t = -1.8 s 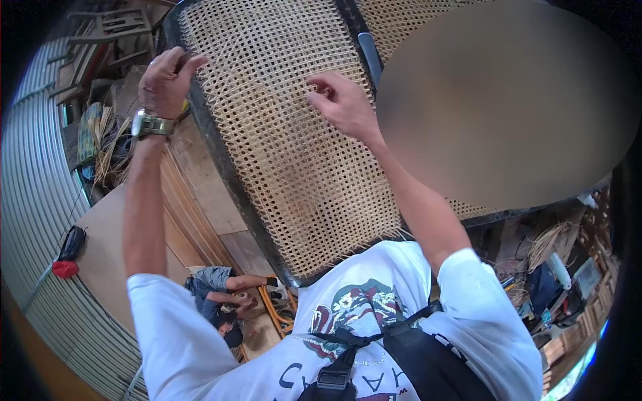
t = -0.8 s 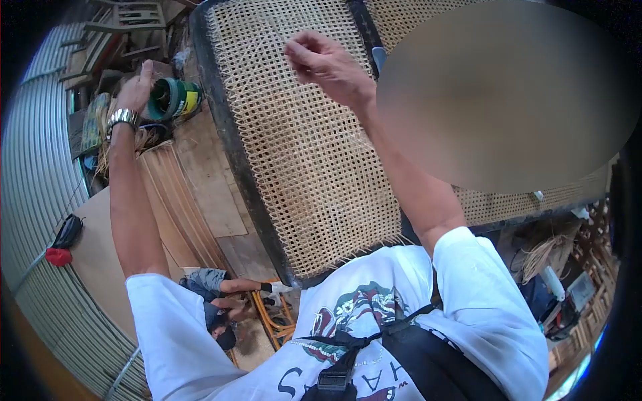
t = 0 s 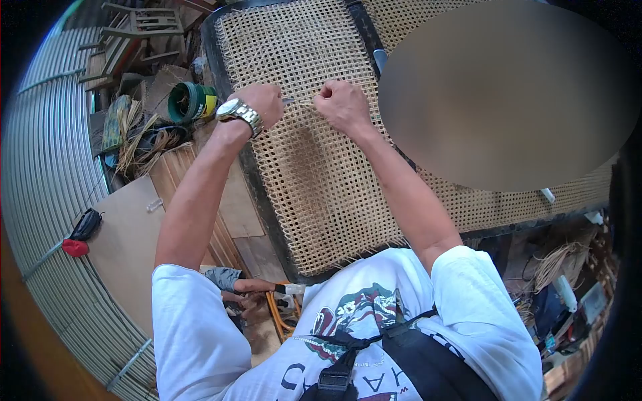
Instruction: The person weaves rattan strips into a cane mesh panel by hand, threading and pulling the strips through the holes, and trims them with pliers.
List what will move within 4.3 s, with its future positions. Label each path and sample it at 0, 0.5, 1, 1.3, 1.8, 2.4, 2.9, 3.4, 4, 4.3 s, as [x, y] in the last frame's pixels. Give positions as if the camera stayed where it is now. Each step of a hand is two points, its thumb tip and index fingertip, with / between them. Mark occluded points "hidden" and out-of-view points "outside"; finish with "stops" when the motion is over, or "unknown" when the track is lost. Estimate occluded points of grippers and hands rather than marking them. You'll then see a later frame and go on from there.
thin rattan strip: [307, 103] [308, 102] [299, 102] [310, 102] [307, 104] [299, 101] [246, 59] [298, 96] [294, 94] [227, 80]
small metal weaving tool: [287, 99] [287, 103] [288, 106] [288, 106] [290, 107] [291, 107] [288, 103] [283, 98] [287, 99] [194, 60]
left hand: [279, 100]/[271, 103] [281, 96]/[277, 98] [280, 102]/[274, 103] [291, 92]/[285, 95] [284, 98]/[279, 99] [292, 102]/[275, 103] [228, 49]/[207, 56] [274, 96]/[269, 99] [289, 93]/[270, 105] [202, 71]/[189, 74]
right hand: [322, 98]/[323, 100] [321, 99]/[321, 101] [303, 101]/[307, 103] [316, 102]/[318, 102] [319, 101]/[319, 103] [305, 103]/[311, 104] [264, 67]/[262, 71] [310, 93]/[313, 98] [298, 97]/[299, 99] [295, 101]/[297, 99]

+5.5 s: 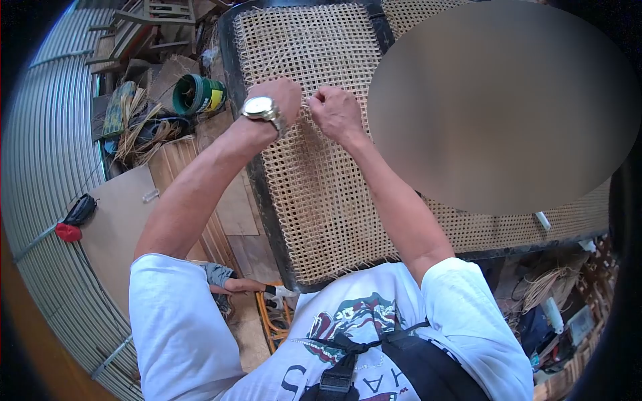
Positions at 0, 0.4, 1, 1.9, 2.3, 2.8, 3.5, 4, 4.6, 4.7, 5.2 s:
thin rattan strip: [305, 102] [301, 102] [265, 90] [298, 96] [277, 93] [268, 76] [296, 91] [292, 95] [276, 92] [237, 75] [273, 64]
small metal weaving tool: hidden hidden [224, 84] hidden hidden [243, 87] hidden hidden hidden hidden [258, 89]
left hand: [288, 102]/[283, 100] [295, 100]/[275, 108] [219, 85]/[213, 86] [276, 103]/[270, 103] [257, 87]/[244, 85] [237, 86]/[232, 86] [269, 92]/[265, 91] [272, 89]/[267, 89] [258, 85]/[247, 88] [214, 67]/[204, 67] [251, 86]/[242, 89]
right hand: [312, 99]/[317, 105] [302, 104]/[307, 106] [269, 93]/[274, 90] [303, 96]/[306, 102] [298, 102]/[301, 102] [273, 77]/[273, 79] [304, 87]/[309, 91] [300, 89]/[305, 93] [292, 99]/[295, 97] [290, 103]/[294, 99] [276, 73]/[277, 79]

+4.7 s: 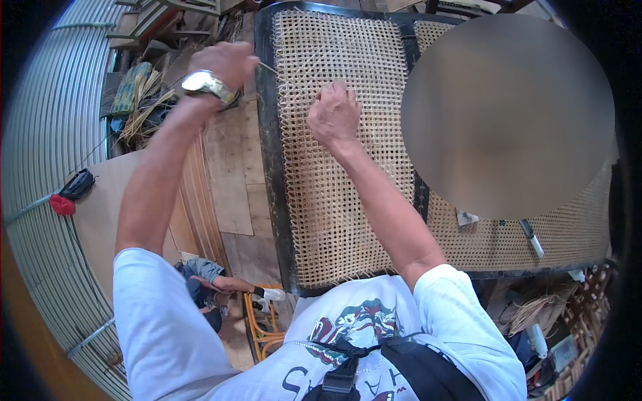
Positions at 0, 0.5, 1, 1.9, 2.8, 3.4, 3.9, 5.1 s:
thin rattan strip: [273, 70] [311, 67] [315, 96] [307, 93] [305, 72] [306, 91] [302, 87] [299, 83]
left hand: [253, 58]/[242, 57] [286, 84]/[275, 85] [297, 79]/[294, 80] [291, 91]/[284, 90] [279, 80]/[269, 82] [291, 80]/[285, 83] [293, 82]/[274, 87] [282, 73]/[277, 73]
right hand: [319, 107]/[324, 104] [312, 76]/[312, 82] [326, 92]/[329, 97] [310, 93]/[316, 98] [309, 73]/[312, 81] [315, 84]/[320, 88] [307, 89]/[309, 92] [307, 80]/[310, 84]

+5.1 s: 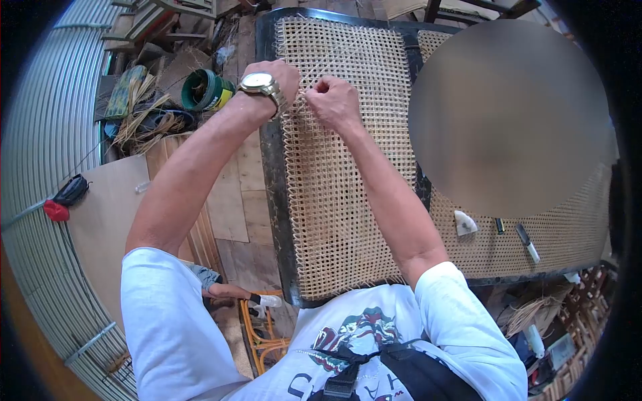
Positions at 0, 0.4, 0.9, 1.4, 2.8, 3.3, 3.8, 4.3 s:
thin rattan strip: [303, 94] [300, 93] [298, 94] [268, 79] [290, 91] [286, 88] hidden hidden
left hand: [286, 84]/[281, 84] [286, 92]/[276, 92] [295, 89]/[274, 96] [249, 83]/[243, 83] [277, 84]/[264, 84] [275, 78]/[260, 79] [285, 70]/[278, 76] [276, 66]/[273, 66]
right hand: [311, 92]/[314, 95] [305, 93]/[311, 95] [302, 97]/[304, 97] [279, 85]/[281, 81] [302, 88]/[303, 93] [295, 98]/[300, 91] [329, 126]/[331, 110] [487, 165]/[506, 121]

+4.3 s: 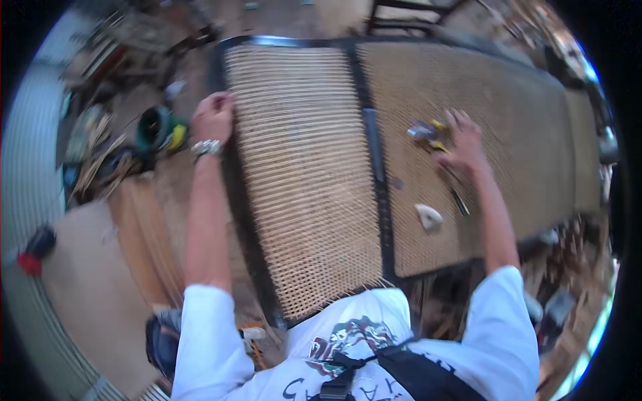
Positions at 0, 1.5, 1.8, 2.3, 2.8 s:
yellow and green handled cutting pliers: [431, 136] [235, 136] [225, 137] [404, 134] [401, 138]
left hand: [229, 96]/[226, 96] [219, 92]/[220, 102] [219, 94]/[220, 103] [198, 115]/[202, 120] [228, 101]/[228, 110]
right hand: [439, 157]/[450, 112] [235, 132]/[240, 136] [232, 129]/[236, 137] [398, 148]/[417, 123] [243, 117]/[245, 102]

